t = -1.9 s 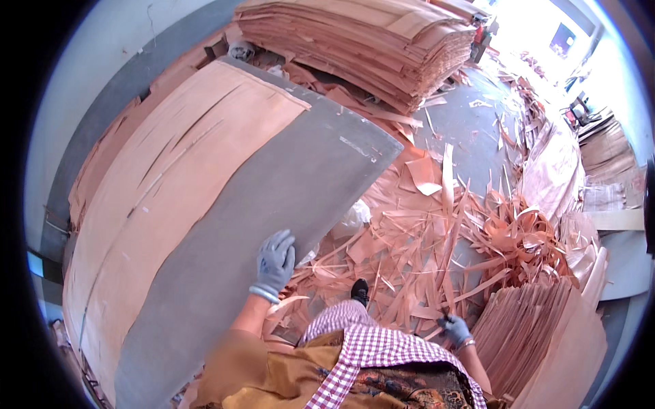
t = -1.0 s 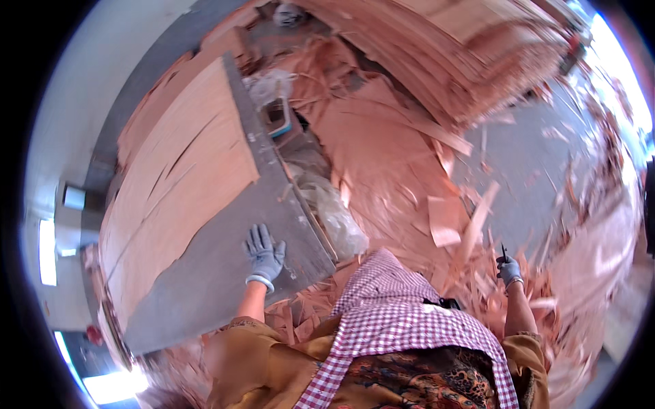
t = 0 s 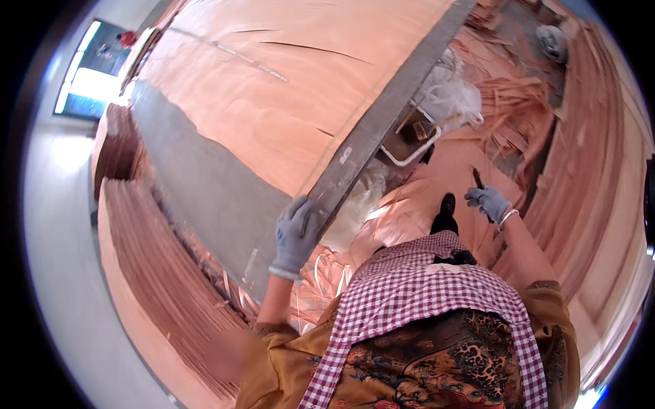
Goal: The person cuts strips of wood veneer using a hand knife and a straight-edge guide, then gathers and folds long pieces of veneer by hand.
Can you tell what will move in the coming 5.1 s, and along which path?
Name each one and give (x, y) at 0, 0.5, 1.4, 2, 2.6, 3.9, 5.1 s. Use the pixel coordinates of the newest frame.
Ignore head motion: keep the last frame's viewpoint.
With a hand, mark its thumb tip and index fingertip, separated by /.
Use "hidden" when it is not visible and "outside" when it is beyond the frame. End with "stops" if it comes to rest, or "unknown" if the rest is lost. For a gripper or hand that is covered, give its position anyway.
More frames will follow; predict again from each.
dark hand knife: (478, 180) (492, 125) (439, 98) (440, 111) (441, 124) (433, 135) (328, 114)
white tape strip: hidden hidden hidden (503, 67) (468, 142) hidden hidden
long white perforated tape strip: hidden hidden hidden hidden hidden (434, 110) (372, 125)
left hand: (312, 218)/(308, 202) (338, 157)/(323, 142) (423, 140)/(427, 131) (467, 104)/(460, 108) (448, 162)/(445, 160) (378, 306)/(374, 311) (342, 153)/(329, 143)
right hand: (471, 194)/(469, 198) (486, 130)/(483, 134) (444, 108)/(441, 103) (578, 50)/(574, 43) (453, 122)/(448, 117) (443, 137)/(432, 132) (337, 122)/(337, 126)

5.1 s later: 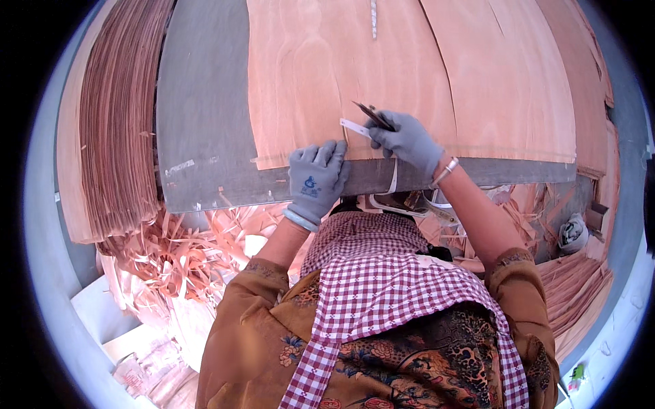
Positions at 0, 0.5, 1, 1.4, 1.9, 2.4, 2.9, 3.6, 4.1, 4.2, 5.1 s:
dark hand knife: (375, 118) (350, 113) (352, 116) (365, 127) (474, 95) (451, 82) (490, 77) (423, 13) (499, 1) outside outside
long white perforated tape strip: (393, 174) (386, 173) (387, 174) (391, 176) (465, 159) (457, 151) (476, 145) (445, 112) (490, 80) (493, 73) (442, 19)
left hand: (345, 165)/(343, 145) (345, 163)/(347, 143) (345, 165)/(344, 144) (357, 168)/(350, 132) (371, 157)/(368, 125) (452, 128)/(448, 92) (449, 126)/(450, 94) (424, 35)/(419, 15) (428, 26)/(424, 12) (425, 15)/(421, 2) outside
right hand: (372, 135)/(369, 135) (354, 130)/(350, 129) (357, 133)/(352, 127) (364, 139)/(374, 132) (465, 111)/(459, 108) (451, 96)/(452, 96) (480, 86)/(475, 92) (429, 26)/(432, 28) (486, 4)/(482, 8) outside outside

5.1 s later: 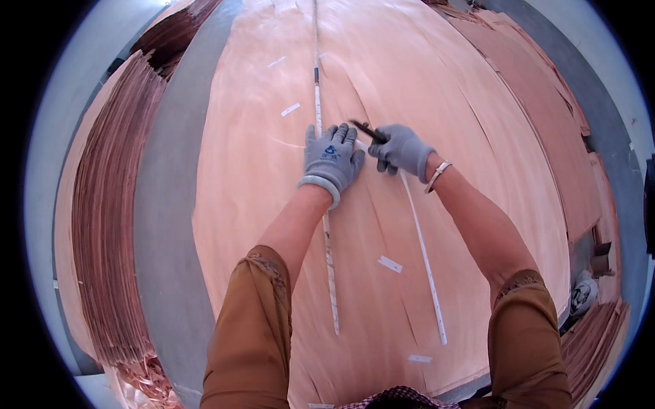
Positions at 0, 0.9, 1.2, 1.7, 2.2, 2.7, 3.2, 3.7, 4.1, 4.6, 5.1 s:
dark hand knife: (369, 132) (404, 152) (397, 177) (418, 179) (426, 215) (485, 120) (514, 176) (488, 212) (542, 324) (548, 331) (552, 322)
long white perforated tape strip: (422, 240) (437, 252) (438, 275) (444, 279) (449, 303) (467, 196) (493, 249) (457, 282) (501, 356) (509, 348) (512, 341)
left hand: (360, 151)/(352, 129) (365, 142)/(365, 120) (376, 214)/(375, 183) (388, 229)/(382, 196) (401, 224)/(399, 195) (469, 149)/(471, 132) (478, 147)/(480, 129) (472, 237)/(478, 211) (473, 270)/(485, 243) (416, 376)/(421, 353) (424, 374)/(427, 351)
right hand: (374, 143)/(377, 146) (400, 175)/(399, 179) (399, 202)/(399, 202) (407, 208)/(408, 210) (428, 221)/(426, 219) (481, 137)/(477, 136) (506, 194)/(500, 196) (479, 240)/(479, 243) (529, 338)/(526, 333) (543, 333)/(541, 327) (545, 321)/(546, 319)

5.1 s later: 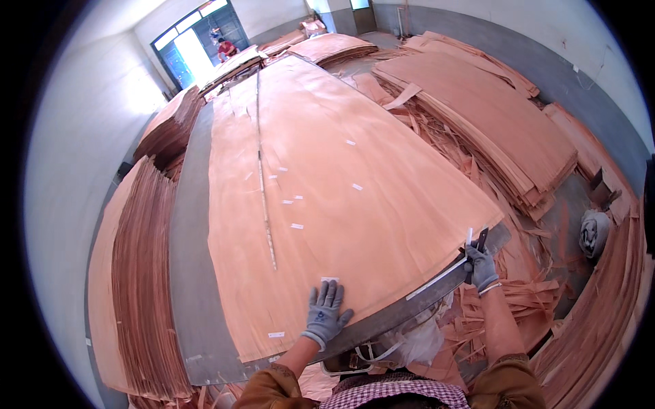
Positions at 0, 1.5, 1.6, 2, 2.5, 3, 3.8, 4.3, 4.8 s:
dark hand knife: (480, 244) (482, 248) (483, 248) (521, 249) (425, 325) outside (211, 398) (173, 377) (152, 344)
long white perforated tape strip: (442, 276) (447, 287) (447, 287) (475, 279) (408, 337) (309, 386) (219, 406) (181, 378) (154, 353)
left hand: (351, 313)/(340, 287) (337, 319)/(327, 297) (337, 319)/(327, 297) (326, 327)/(311, 309) (324, 327)/(309, 309) outside outside outside (170, 395)/(170, 391)
right hand: (470, 246)/(471, 245) (474, 256)/(473, 258) (474, 256)/(473, 258) (511, 255)/(507, 247) (421, 341)/(415, 332) outside (217, 404)/(220, 403) (175, 384)/(180, 385) (152, 351)/(156, 352)

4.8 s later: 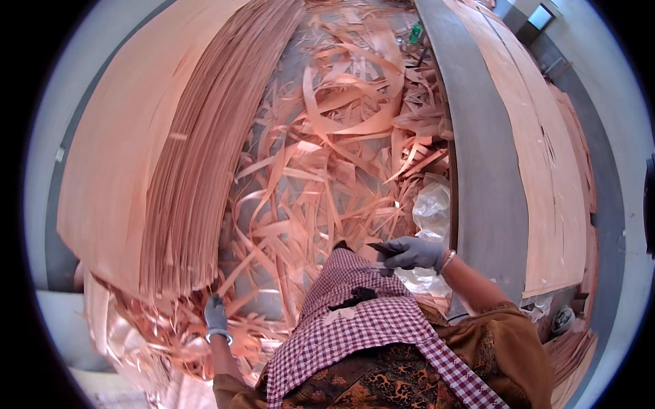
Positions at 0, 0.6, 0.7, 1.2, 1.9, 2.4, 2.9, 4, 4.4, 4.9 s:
dark hand knife: (383, 248) (363, 160) (359, 147) (320, 82) (334, 22) (353, 4) outside outside (365, 22) (355, 20)
long white perforated tape strip: (381, 268) hidden hidden hidden hidden (351, 24) (361, 12) outside stops
left hand: (222, 304)/(221, 294) (252, 205)/(254, 204) (245, 196)/(247, 195) (244, 107)/(249, 107) (300, 27)/(303, 29) (305, 23)/(304, 27) (317, 11)/(317, 14) outside stops
right hand: (387, 266)/(382, 267) (369, 173)/(357, 170) (362, 158)/(355, 158) (322, 88)/(319, 88) (332, 22)/(333, 25) (348, 3)/(348, 7) outside outside (364, 21)/(363, 23) (354, 19)/(353, 20)

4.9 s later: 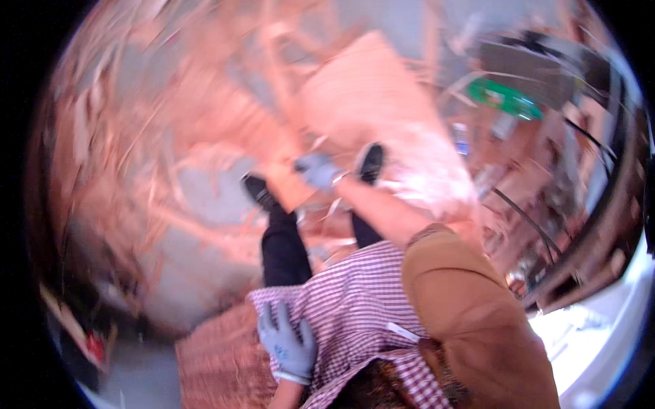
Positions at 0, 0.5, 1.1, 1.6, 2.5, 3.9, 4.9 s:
dark hand knife: (300, 167) (515, 207) (519, 202) (525, 195) (593, 110) hidden (281, 129)
short rectangular veneer piece: (251, 135) (477, 195) hidden hidden hidden hidden hidden
left hand: (305, 324)/(282, 306) (309, 314)/(293, 295) (334, 336)/(306, 300) (83, 102)/(110, 91) unknown
right hand: (301, 176)/(298, 174) (507, 206)/(506, 208) (487, 230)/(485, 225) (520, 219)/(514, 201) (595, 108)/(587, 101) unknown

